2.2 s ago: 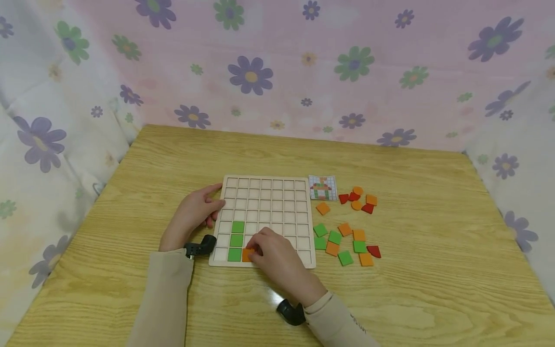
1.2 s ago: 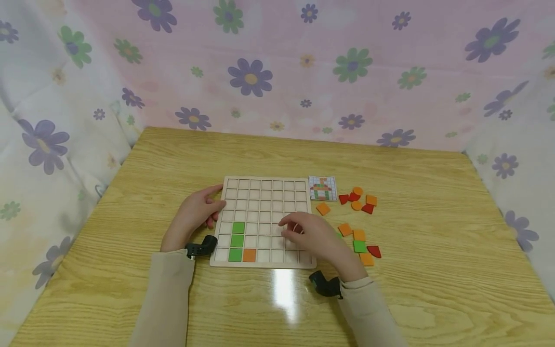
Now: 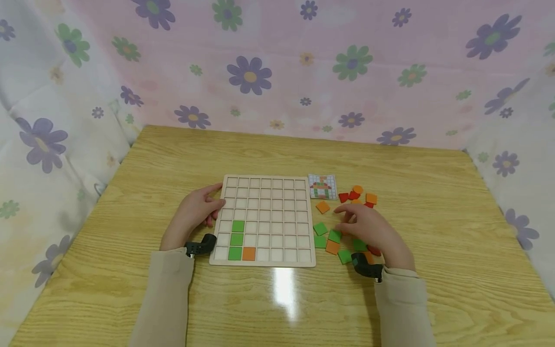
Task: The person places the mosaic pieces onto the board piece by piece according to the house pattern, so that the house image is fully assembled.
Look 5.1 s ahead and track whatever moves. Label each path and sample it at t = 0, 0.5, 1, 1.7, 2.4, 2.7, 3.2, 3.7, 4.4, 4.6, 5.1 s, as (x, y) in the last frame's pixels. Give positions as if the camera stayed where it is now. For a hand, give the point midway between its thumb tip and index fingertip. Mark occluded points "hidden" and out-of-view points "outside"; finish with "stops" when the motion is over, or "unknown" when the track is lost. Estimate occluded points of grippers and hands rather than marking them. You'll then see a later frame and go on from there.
orange square tile: (344, 227) (343, 227) (345, 224) (346, 219) (335, 213) (328, 216) (319, 222) (303, 231) (285, 237) (281, 239) (273, 241)
right hand: (340, 222) (346, 226) (349, 225) (348, 221) (332, 217) (326, 219) (320, 218) (304, 227) (287, 234) (282, 236) (275, 239)

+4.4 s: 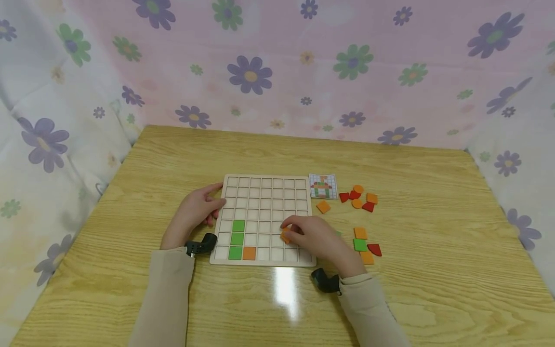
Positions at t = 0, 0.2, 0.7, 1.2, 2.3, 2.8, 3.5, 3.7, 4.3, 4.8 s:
orange square tile: (285, 236) (282, 238) (274, 241) (266, 246) (262, 252) stops
right hand: (287, 233) (282, 235) (276, 238) (269, 243) (266, 252) (267, 251) (288, 238) (296, 234) (315, 227) (323, 228)

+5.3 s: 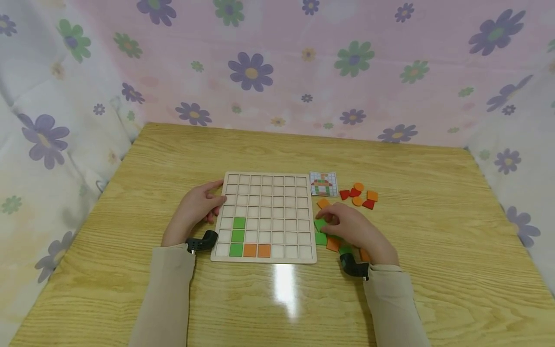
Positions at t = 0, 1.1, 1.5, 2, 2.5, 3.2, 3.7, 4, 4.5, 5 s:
green square tile: (320, 225) (320, 220) (319, 218) (305, 224) (293, 234) (283, 242) (276, 249) stops
right hand: (324, 226) (323, 222) (322, 217) (309, 224) (296, 232) (286, 242) (279, 247) (279, 249) (281, 249) (282, 241)

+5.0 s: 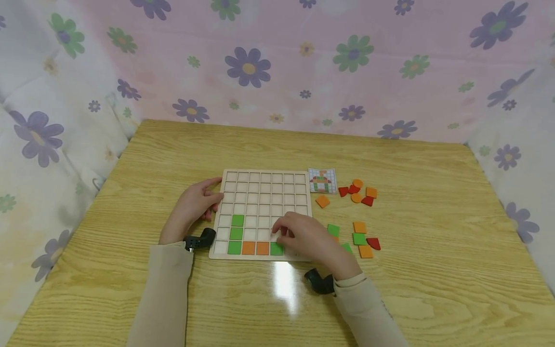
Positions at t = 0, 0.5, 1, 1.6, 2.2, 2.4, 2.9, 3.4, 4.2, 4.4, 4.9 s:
green square tile: (333, 230) hidden hidden (332, 230) (332, 226) (333, 224) (332, 220) (325, 216) (301, 222) (295, 224) (285, 231)
right hand: (280, 238) (300, 232) (316, 227) (333, 227) (335, 226) (335, 227) (335, 224) (327, 217) (303, 220) (297, 223) (287, 231)

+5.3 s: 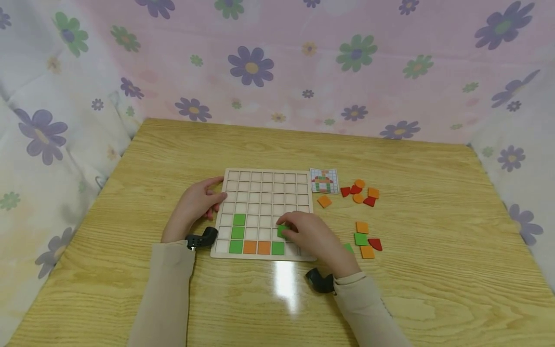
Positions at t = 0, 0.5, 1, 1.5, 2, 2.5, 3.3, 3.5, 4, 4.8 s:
green square tile: (349, 248) (349, 248) (349, 248) (349, 248) (349, 248) (349, 248) (345, 250) (345, 247) (347, 244) (332, 230)
right hand: (283, 231) (279, 230) (281, 233) (286, 231) (300, 229) (329, 231) (347, 249) (348, 248) (349, 246) (336, 232)

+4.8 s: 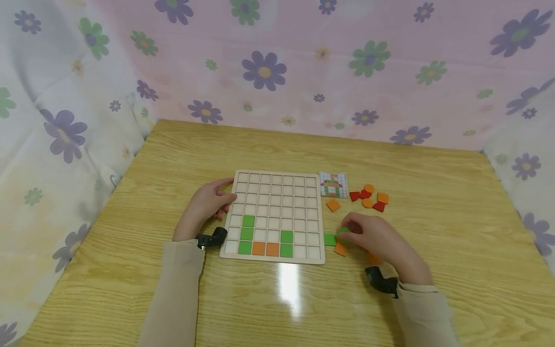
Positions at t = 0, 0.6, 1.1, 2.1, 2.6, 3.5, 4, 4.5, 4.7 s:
green square tile: (343, 233) (322, 228) (301, 221) (288, 223) stops
right hand: (345, 236) (324, 229) (305, 221) (293, 225) (292, 225) (293, 224) (297, 220) (313, 215) (321, 213)

